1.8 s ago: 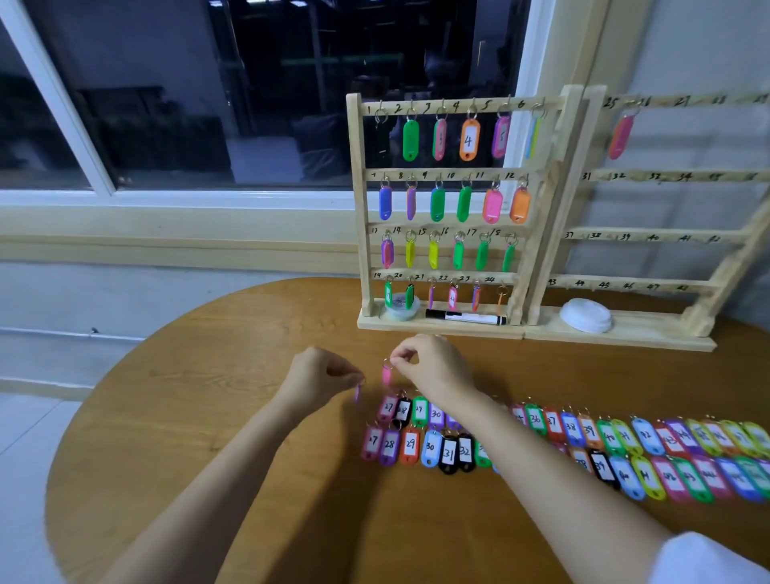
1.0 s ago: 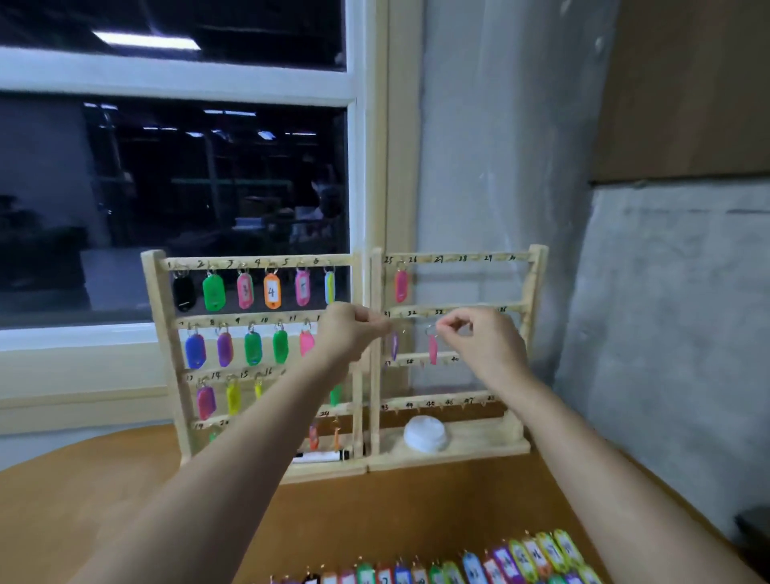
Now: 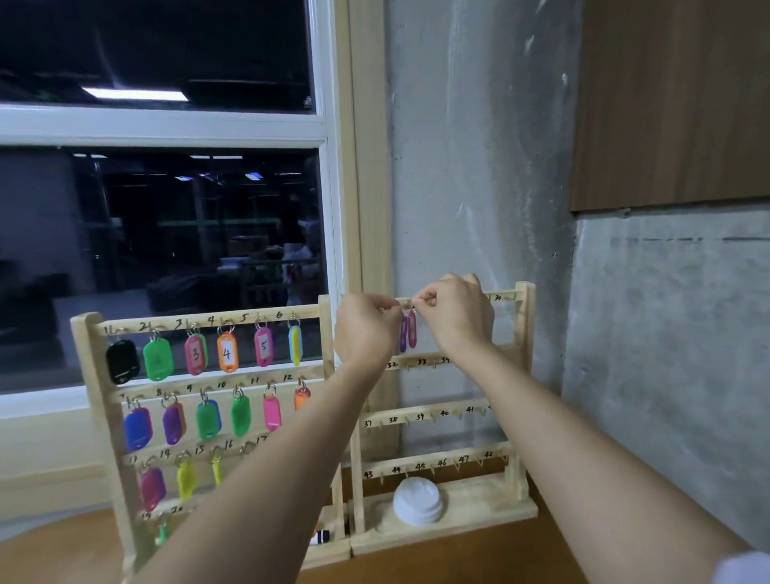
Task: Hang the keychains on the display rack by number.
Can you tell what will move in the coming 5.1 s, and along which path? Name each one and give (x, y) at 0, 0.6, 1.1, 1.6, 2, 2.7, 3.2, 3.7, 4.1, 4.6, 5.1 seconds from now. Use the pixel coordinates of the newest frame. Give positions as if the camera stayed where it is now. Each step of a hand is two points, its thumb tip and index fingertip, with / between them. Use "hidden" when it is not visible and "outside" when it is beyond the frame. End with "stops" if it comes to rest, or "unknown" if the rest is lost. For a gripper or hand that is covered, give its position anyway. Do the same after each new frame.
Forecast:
pink keychain number 27: outside outside outside outside outside outside (399, 394) (436, 323) (430, 330) stops
pink keychain number 27: outside outside outside outside outside outside (449, 401) (450, 342) (437, 325) stops
left hand: (395, 302)/(400, 303) (291, 517)/(290, 527) outside outside outside outside (394, 370)/(385, 382) (427, 292)/(430, 303) (423, 301)/(428, 303) (381, 434)/(382, 442) outside
right hand: (423, 292)/(418, 308) (343, 516)/(339, 520) outside outside outside (275, 550)/(268, 565) (446, 372)/(448, 380) (455, 309)/(455, 319) (445, 290)/(442, 302) (424, 388)/(419, 380) outside

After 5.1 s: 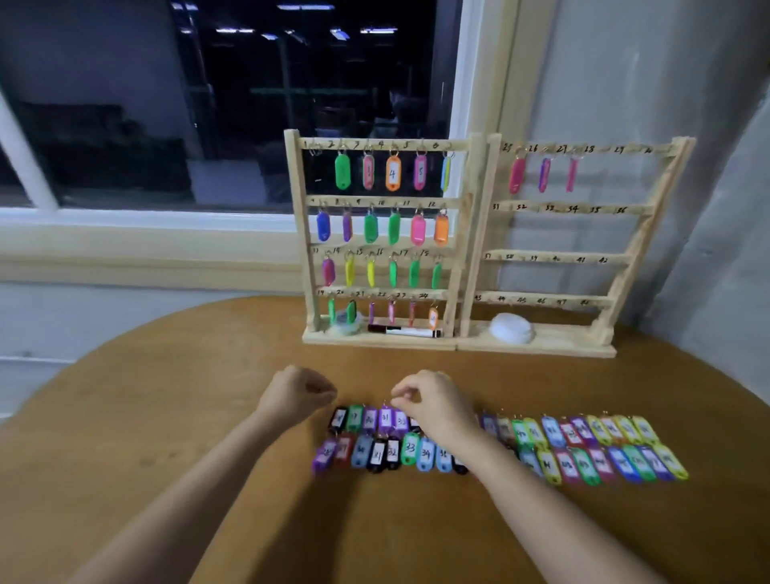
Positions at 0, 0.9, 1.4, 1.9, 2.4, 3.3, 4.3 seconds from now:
purple keychain number 28: (325, 454) (321, 451) (358, 376) (503, 285) (603, 172) (593, 175) (593, 175)
black keychain number 28: (338, 419) (337, 419) (389, 362) (544, 275) (629, 189) (599, 176) (599, 176)
left hand: (332, 397)/(333, 395) (325, 436)/(323, 434) (356, 361)/(354, 364) (496, 252)/(487, 267) (606, 137)/(605, 146) (576, 183)/(576, 186) (331, 407)/(332, 402)
right hand: (390, 396)/(389, 391) (340, 393)/(339, 402) (394, 339)/(391, 347) (553, 246)/(549, 248) (644, 157)/(637, 165) (618, 158)/(614, 153) (359, 407)/(358, 403)

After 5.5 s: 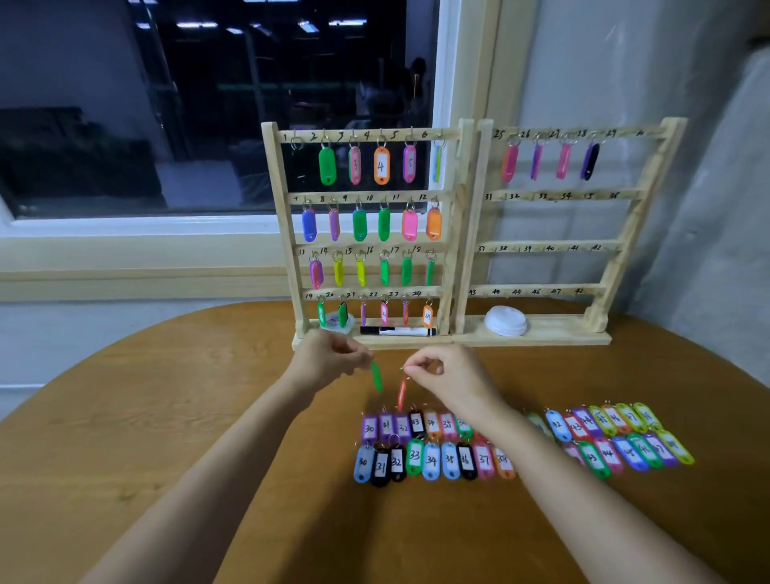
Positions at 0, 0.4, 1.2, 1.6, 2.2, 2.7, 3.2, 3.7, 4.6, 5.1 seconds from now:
green keychain number 29: (377, 377) (485, 297) (633, 150) (620, 154) (615, 161) stops
red-orange keychain number 29: (402, 393) (517, 306) (650, 169) (630, 155) (621, 161) stops
purple keychain number 30: (369, 429) (369, 429) (369, 429) (369, 429) (369, 429) (369, 429) (369, 429) (365, 431) (410, 338) (594, 226)
light blue keychain number 30: (363, 464) (363, 464) (363, 464) (363, 464) (363, 464) (363, 464) (363, 464) (363, 464) (458, 355) (628, 225)
left hand: (369, 356)/(368, 361) (473, 273)/(472, 280) (629, 120)/(636, 124) (622, 122)/(625, 130) (560, 221)/(560, 228) (383, 373)/(381, 374) (359, 412)/(355, 407) (367, 412)/(368, 407) (416, 320)/(413, 327) (586, 207)/(583, 220)
right hand: (405, 367)/(400, 369) (520, 277)/(520, 283) (670, 127)/(660, 135) (650, 116)/(643, 128) (612, 198)/(609, 195) (446, 377)/(444, 374) (370, 421)/(367, 418) (357, 440)/(357, 428) (460, 330)/(456, 334) (639, 199)/(634, 200)

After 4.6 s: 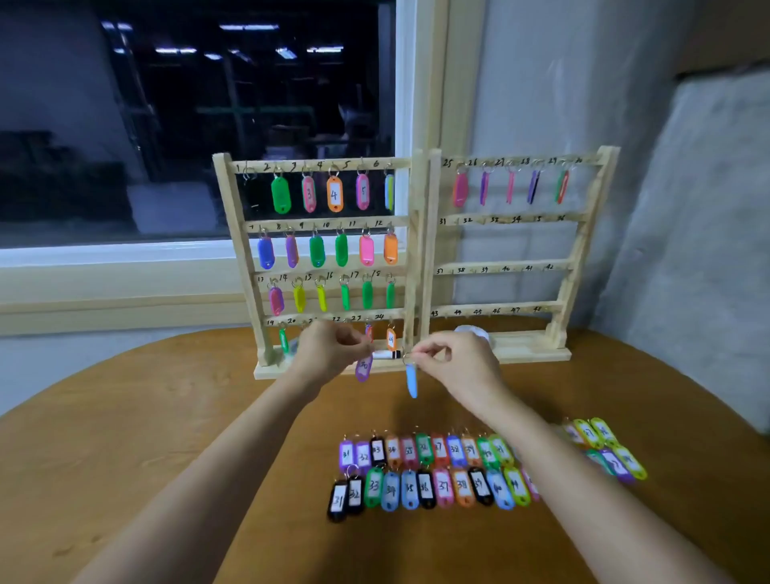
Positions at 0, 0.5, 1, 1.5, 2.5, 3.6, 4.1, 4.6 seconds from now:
purple keychain number 30: (365, 365) (537, 250) (599, 174) (588, 185) stops
light blue keychain number 30: (411, 380) (567, 249) (612, 190) (600, 182) (587, 187) stops
purple keychain number 31: (346, 455) (346, 455) (346, 455) (346, 455) (346, 455) (341, 452) (331, 439) (383, 355)
black keychain number 31: (338, 500) (338, 500) (338, 500) (338, 500) (338, 500) (338, 500) (344, 461) (438, 348)
left hand: (371, 346)/(369, 354) (529, 231)/(526, 244) (594, 146)/(598, 159) (581, 158)/(589, 163) (367, 389)/(365, 396) (333, 440)/(341, 437) (323, 414)/(324, 416) (392, 322)/(394, 327)
right hand: (413, 355)/(410, 360) (577, 224)/(572, 225) (621, 159)/(616, 165) (616, 147)/(609, 151) (432, 403)/(429, 399) (330, 472)/(329, 454) (348, 433)/(344, 442) (439, 330)/(437, 336)

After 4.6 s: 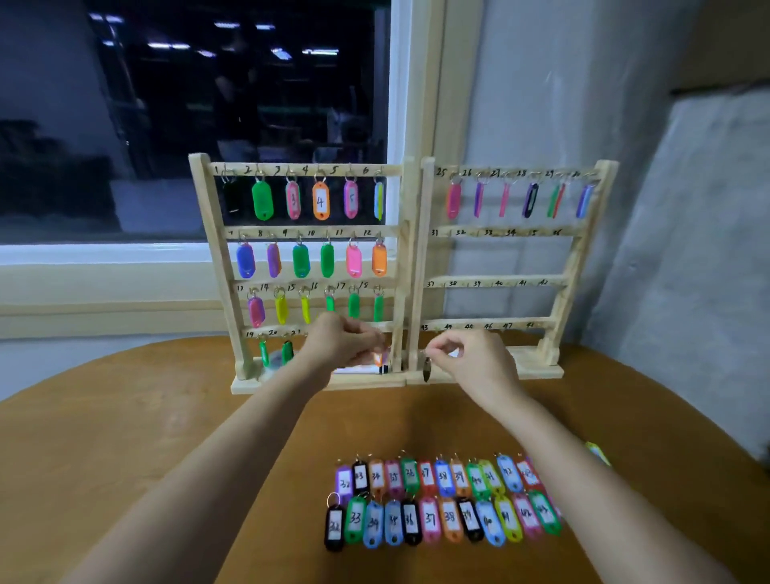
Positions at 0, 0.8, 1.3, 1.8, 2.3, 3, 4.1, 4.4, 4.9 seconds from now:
purple keychain number 31: (368, 374) (451, 248) (442, 249) (442, 258) stops
black keychain number 31: (427, 368) (456, 258) (448, 254) stops
purple keychain number 32: (344, 483) (344, 483) (344, 483) (344, 483) (344, 483) (335, 472) (477, 264) (483, 251) (469, 258)
black keychain number 32: (334, 527) (334, 527) (334, 527) (334, 527) (334, 527) (335, 522) (488, 276) (491, 262) (478, 255)
left hand: (379, 339)/(381, 345) (445, 224)/(447, 231) (431, 246)/(435, 251) (365, 359)/(365, 366) (329, 467)/(328, 453) (328, 458)/(326, 457) (468, 245)/(476, 255) (475, 226)/(482, 230) (460, 239)/(465, 241)
right hand: (429, 350)/(426, 356) (464, 232)/(460, 241) (456, 228)/(453, 234) (420, 340)/(417, 323) (361, 461)/(354, 453) (325, 484)/(327, 483) (499, 255)/(493, 263) (498, 233)/(493, 240) (487, 225)/(482, 236)

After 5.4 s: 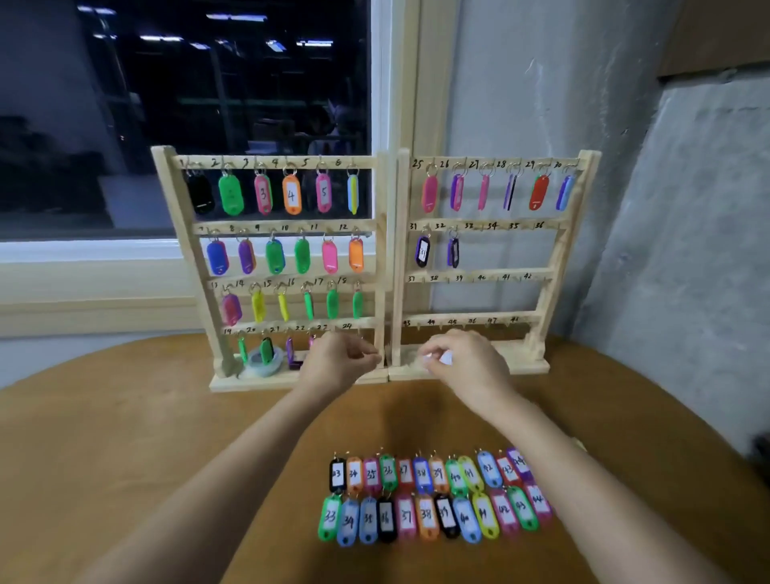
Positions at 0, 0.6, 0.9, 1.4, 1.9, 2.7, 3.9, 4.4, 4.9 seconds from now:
black keychain number 33: (338, 474) (338, 474) (338, 474) (332, 462) (355, 395) (482, 248) (473, 251) stops
green keychain number 33: (330, 518) (330, 518) (330, 518) (328, 505) (379, 418) (493, 285) (478, 252) stops
left hand: (377, 357)/(377, 361) (328, 463)/(333, 446) (327, 459)/(332, 455) (323, 438)/(319, 443) (350, 368)/(348, 378) (477, 222)/(479, 227) (392, 341)/(396, 349) (343, 454)/(348, 445) (345, 454)/(347, 455)
right hand: (422, 355)/(418, 351) (343, 481)/(338, 473) (332, 487)/(328, 479) (334, 466)/(328, 471) (385, 390)/(379, 392) (498, 256)/(494, 259) (454, 341)/(449, 333) (372, 468)/(368, 462) (342, 490)/(343, 488)

